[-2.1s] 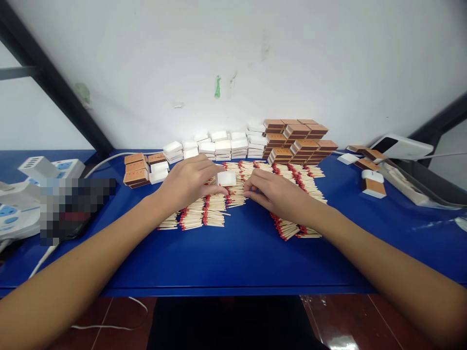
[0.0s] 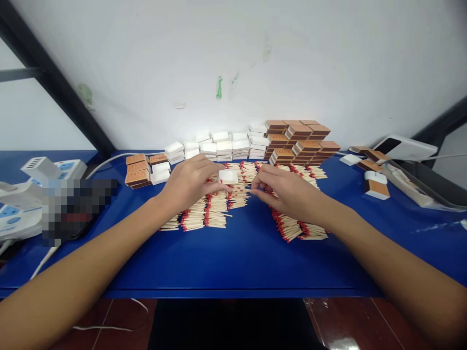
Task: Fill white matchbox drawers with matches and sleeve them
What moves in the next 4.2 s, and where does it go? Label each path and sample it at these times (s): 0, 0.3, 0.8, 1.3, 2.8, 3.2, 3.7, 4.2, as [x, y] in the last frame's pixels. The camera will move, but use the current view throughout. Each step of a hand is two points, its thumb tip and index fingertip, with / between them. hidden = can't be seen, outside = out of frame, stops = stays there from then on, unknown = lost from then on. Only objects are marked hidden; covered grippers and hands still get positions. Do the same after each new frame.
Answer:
white matchbox drawer: [228, 176] [233, 184] [238, 190] [238, 189] [238, 180] [226, 167] [232, 175] [235, 182]
red-tipped match: hidden hidden hidden hidden hidden hidden [243, 198] [244, 187]
left hand: [231, 190]/[225, 170] [236, 198]/[230, 177] [244, 208]/[236, 184] [244, 208]/[238, 184] [240, 196]/[233, 172] [229, 179]/[221, 160] [234, 189]/[228, 168] [237, 197]/[231, 175]
right hand: [254, 191]/[256, 194] [254, 188]/[255, 191] [251, 191]/[252, 194] [250, 192]/[251, 194] [254, 179]/[255, 183] [254, 194]/[258, 199] [251, 197]/[254, 200] [256, 188]/[257, 191]

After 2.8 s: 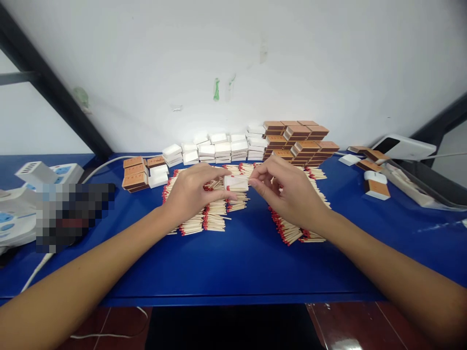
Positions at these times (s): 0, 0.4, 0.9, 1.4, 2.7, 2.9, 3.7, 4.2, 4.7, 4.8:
white matchbox drawer: [236, 183] [224, 170] [230, 177] [233, 185] [238, 191] stops
red-tipped match: hidden hidden [242, 201] [243, 189] hidden hidden hidden hidden hidden hidden
left hand: [238, 199]/[231, 174] [227, 182]/[219, 163] [232, 192]/[226, 171] [235, 200]/[229, 178] [243, 198]/[232, 184] [242, 208]/[235, 184] [239, 208]/[235, 183] stops
right hand: [253, 181]/[253, 186] [253, 197]/[257, 201] [249, 199]/[253, 203] [255, 190]/[256, 193] [256, 185]/[259, 188] [256, 187]/[258, 189] [257, 189]/[257, 193] stops

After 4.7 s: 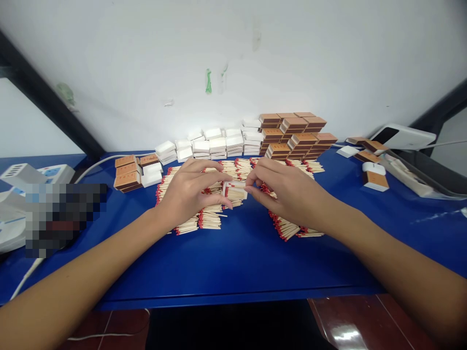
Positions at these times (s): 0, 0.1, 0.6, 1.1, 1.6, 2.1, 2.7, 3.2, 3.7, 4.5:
white matchbox drawer: [235, 190] [235, 189] [234, 190] [234, 190] [234, 191] [228, 177] [223, 173] [225, 177] [232, 190] [224, 173]
red-tipped match: hidden hidden hidden hidden hidden hidden [230, 207] [235, 193] [234, 188] hidden
left hand: [235, 208]/[232, 181] [235, 208]/[232, 180] [235, 208]/[230, 180] [235, 208]/[231, 180] [236, 209]/[232, 182] [229, 193]/[221, 172] [224, 186]/[217, 166] [224, 192]/[218, 170] [236, 205]/[231, 182] [224, 187]/[217, 167]
right hand: [251, 187]/[252, 191] [251, 187]/[252, 191] [251, 187]/[252, 191] [250, 187]/[252, 191] [248, 189]/[248, 193] [247, 186]/[247, 189] [239, 205]/[238, 208] [245, 193]/[247, 196] [243, 186]/[244, 188] [242, 205]/[244, 208]

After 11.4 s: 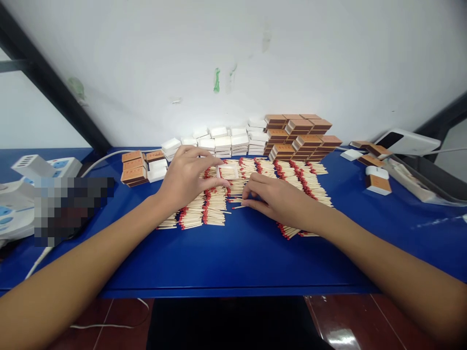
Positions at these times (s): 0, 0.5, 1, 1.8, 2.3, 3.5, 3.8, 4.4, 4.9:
white matchbox drawer: [229, 171] [229, 171] [237, 184] [229, 169] [229, 170] [229, 172] [230, 170] [229, 171] [236, 185]
red-tipped match: [239, 206] [235, 207] [240, 183] hidden hidden hidden hidden hidden hidden
red-tipped match: hidden hidden hidden hidden hidden hidden [234, 200] [234, 202] [239, 184]
left hand: [229, 184]/[222, 165] [229, 183]/[222, 165] [236, 199]/[233, 177] [230, 181]/[220, 164] [229, 183]/[221, 164] [231, 185]/[222, 166] [229, 181]/[221, 165] [230, 183]/[222, 166] [236, 199]/[232, 177]
right hand: [244, 200]/[247, 202] [241, 206]/[245, 209] [249, 186]/[251, 187] [247, 197]/[251, 201] [243, 201]/[247, 202] [247, 187]/[246, 191] [243, 197]/[241, 200] [241, 200]/[244, 204] [249, 182]/[249, 187]

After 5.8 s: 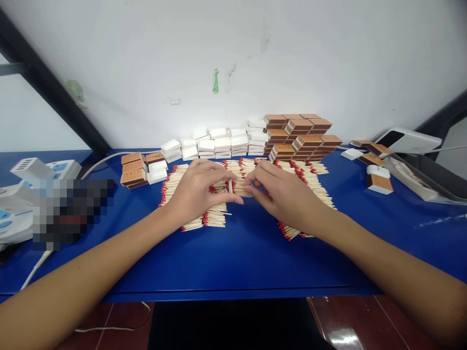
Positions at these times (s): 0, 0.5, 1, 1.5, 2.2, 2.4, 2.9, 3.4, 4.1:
white matchbox drawer: [239, 187] [228, 166] [228, 169] [228, 170] [229, 172] [229, 175] [238, 187] [229, 171] [236, 180]
red-tipped match: hidden hidden [235, 198] [235, 200] [237, 203] [239, 189] [239, 187] hidden hidden
red-tipped match: hidden hidden hidden hidden hidden [240, 198] [239, 199] [238, 200] [239, 180]
left hand: [242, 203]/[238, 180] [228, 179]/[218, 163] [229, 180]/[219, 164] [228, 180]/[221, 165] [228, 182]/[221, 166] [229, 189]/[223, 170] [241, 202]/[236, 180] [229, 183]/[220, 166] [238, 196]/[231, 174]
right hand: [249, 186]/[248, 190] [244, 196]/[241, 197] [245, 197]/[245, 200] [245, 197]/[247, 200] [245, 198]/[248, 203] [249, 189]/[251, 193] [247, 187]/[248, 189] [244, 198]/[247, 202] [247, 182]/[247, 185]

